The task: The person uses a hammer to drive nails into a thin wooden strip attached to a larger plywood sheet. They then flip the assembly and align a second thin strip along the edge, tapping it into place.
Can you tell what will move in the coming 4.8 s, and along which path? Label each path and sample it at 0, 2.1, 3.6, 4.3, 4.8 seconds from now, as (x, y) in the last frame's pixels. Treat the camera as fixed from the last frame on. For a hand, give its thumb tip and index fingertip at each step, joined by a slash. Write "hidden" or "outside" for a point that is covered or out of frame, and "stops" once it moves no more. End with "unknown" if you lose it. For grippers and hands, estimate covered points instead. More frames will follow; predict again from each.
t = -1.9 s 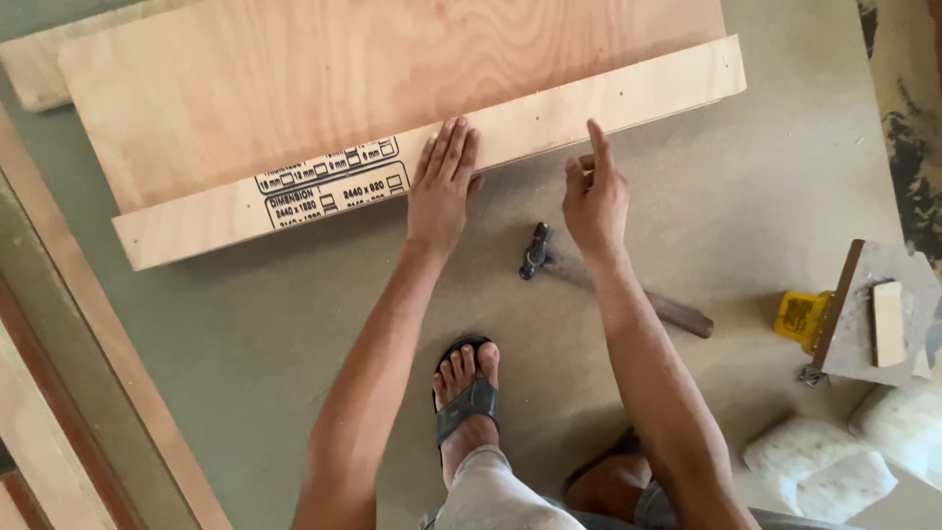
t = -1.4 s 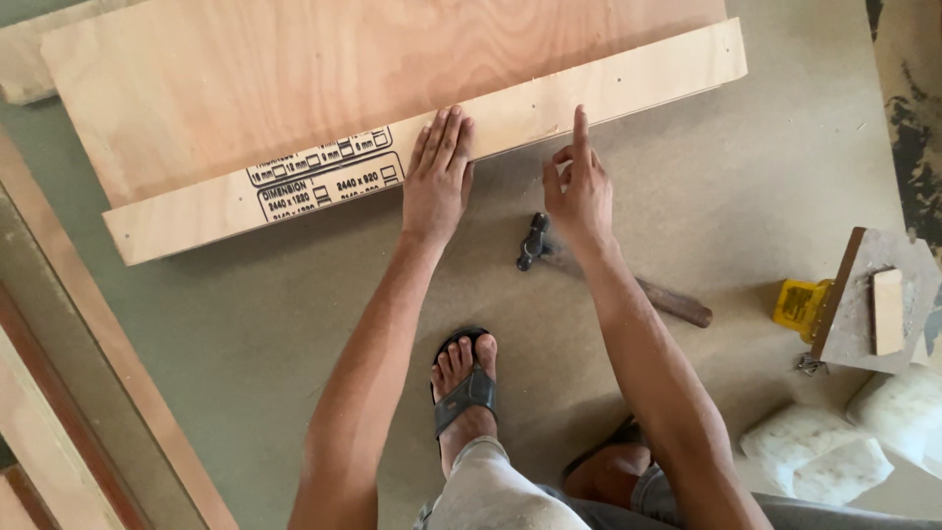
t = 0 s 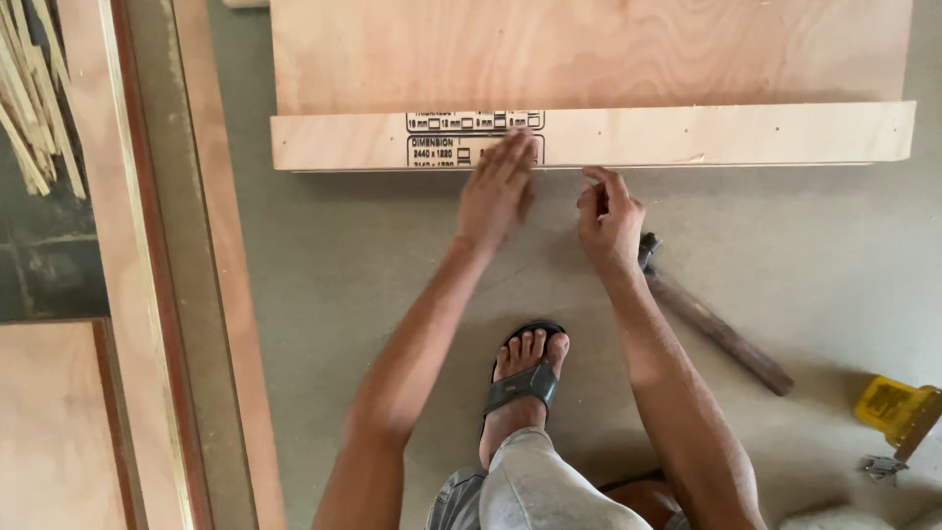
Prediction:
plywood panel with nailed edge strips: (589, 52) (551, 89) (524, 111) (522, 92) (516, 98)
right hand: (592, 184)/(588, 170) (577, 206)/(589, 159) (531, 143)/(592, 130) (480, 184)/(479, 142) (352, 194)/(310, 158)

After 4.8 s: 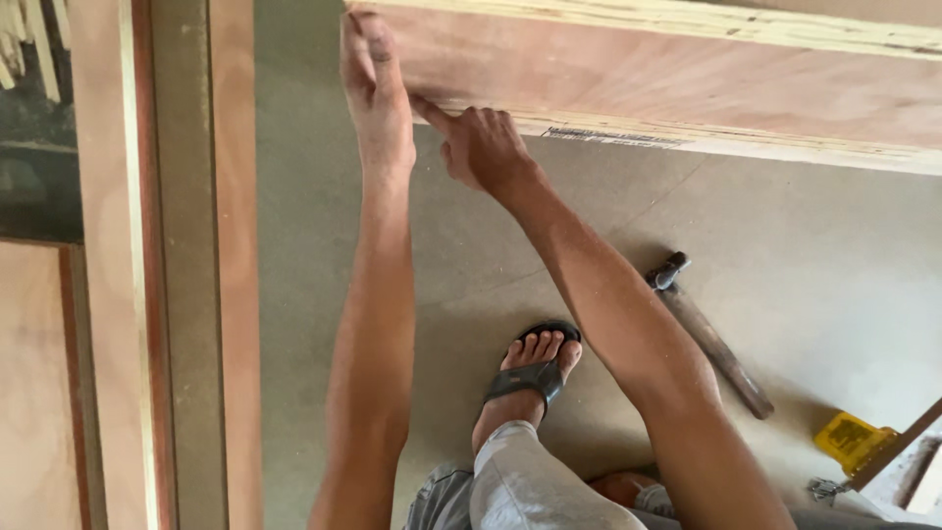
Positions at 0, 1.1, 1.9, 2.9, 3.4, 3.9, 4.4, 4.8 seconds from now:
plywood panel with nailed edge strips: (662, 77) (647, 69) (643, 68) (638, 84) (641, 79) (652, 82) (687, 80) (664, 77)
left hand: (372, 37)/outside (336, 44)/(305, 14) (532, 141)/(473, 119) (604, 177)/(617, 130) stops
right hand: (447, 144)/(412, 92) (767, 162)/(737, 115) (699, 160)/(713, 121) (708, 158)/(706, 147) (752, 163)/(724, 172) unknown

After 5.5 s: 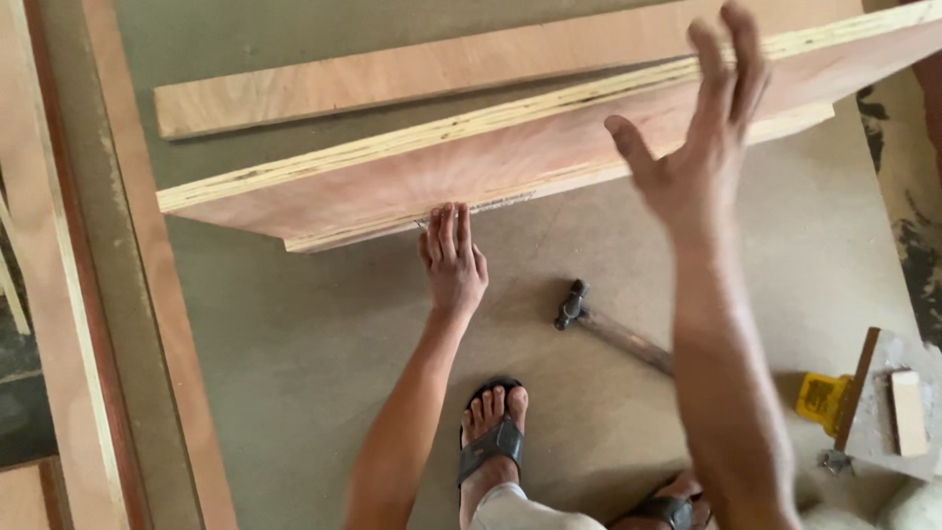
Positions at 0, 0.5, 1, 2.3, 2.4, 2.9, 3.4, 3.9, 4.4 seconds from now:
plywood panel with nailed edge strips: (515, 155) (512, 150) (505, 152) (518, 176) (528, 178) (554, 155) (567, 149) (562, 156) (575, 165)
left hand: (472, 246)/(460, 208) (392, 255)/(338, 245) (465, 245)/(435, 220) (508, 272)/(481, 214) (515, 262)/(479, 203) (520, 114)/(476, 123) (507, 77)/(479, 101) (539, 107)/(513, 89) (565, 184)/(549, 119)
right hand: (615, 116)/(684, 53) (619, 115)/(652, 77) (549, 79)/(595, 70) (570, 253)/(591, 189) (580, 236)/(602, 174) (611, 65)/(636, 87) (629, 63)/(646, 82) stops

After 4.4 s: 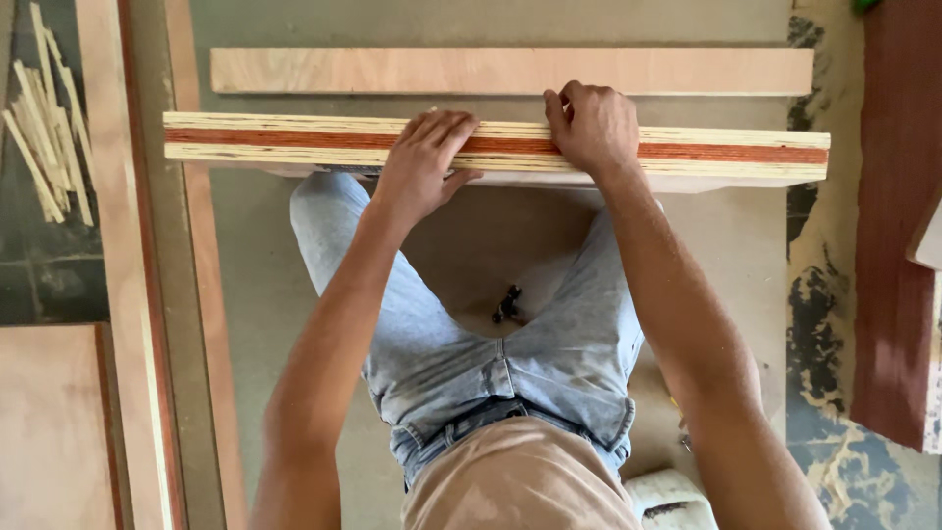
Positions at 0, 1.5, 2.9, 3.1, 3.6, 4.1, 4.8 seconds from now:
plywood panel with nailed edge strips: (497, 159) (496, 159) (491, 153) (491, 150) (488, 160) (486, 165) (470, 162)
left hand: (482, 171)/(475, 119) (472, 141)/(484, 125) (454, 108)/(446, 115) (452, 104)/(444, 118) (451, 109)/(444, 125) (448, 112)/(443, 120) (235, 201)/(196, 131)
right hand: (550, 90)/(566, 108) (547, 95)/(564, 112) (519, 109)/(530, 119) (512, 110)/(528, 125) (512, 119)/(527, 130) stops

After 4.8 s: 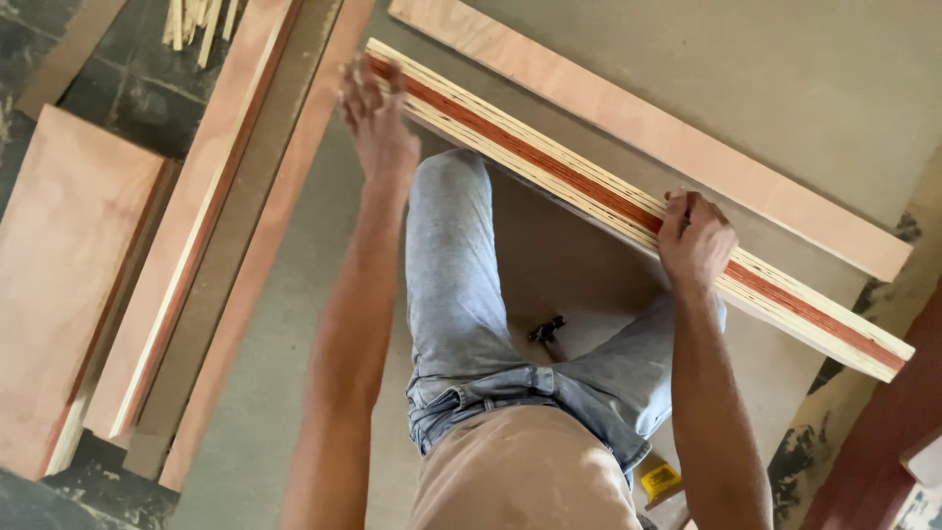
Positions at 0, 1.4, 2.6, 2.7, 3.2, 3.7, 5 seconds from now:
plywood panel with nailed edge strips: (611, 203) (600, 201) (613, 207) (614, 206) (612, 204) (619, 204) (649, 213)
left hand: (384, 130)/(391, 54) (377, 125)/(407, 62) (414, 143)/(427, 84) (418, 139)/(428, 82) (432, 134)/(440, 91) (431, 135)/(437, 93) (662, 169)/(652, 165)
right hand: (678, 192)/(675, 204) (671, 191)/(674, 201) (670, 188)/(674, 195) (669, 187)/(674, 195) (668, 187)/(674, 194) (668, 189)/(673, 194) (694, 186)/(695, 193)

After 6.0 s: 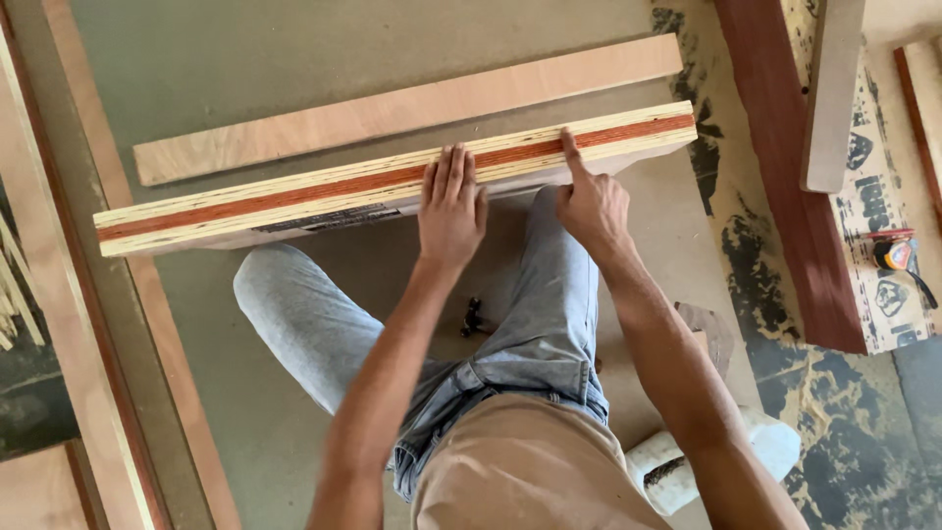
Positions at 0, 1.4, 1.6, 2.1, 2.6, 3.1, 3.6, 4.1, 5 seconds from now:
plywood panel with nailed edge strips: (419, 183) (418, 179) (410, 181) (416, 178) (413, 182) (402, 192) stops
left hand: (480, 182)/(465, 148) (499, 196)/(496, 154) (501, 197)/(496, 155) (504, 200)/(499, 157) (469, 220)/(466, 182) (454, 206)/(457, 181) (399, 199)/(426, 210) (384, 199)/(417, 210) (416, 210)/(430, 236)
right hand: (565, 185)/(567, 124) (572, 197)/(579, 137) (572, 205)/(566, 152) (619, 182)/(620, 169) (492, 190)/(486, 183) (479, 185)/(450, 187) (434, 222)/(409, 214) (440, 216)/(425, 238) (455, 180)/(454, 200)

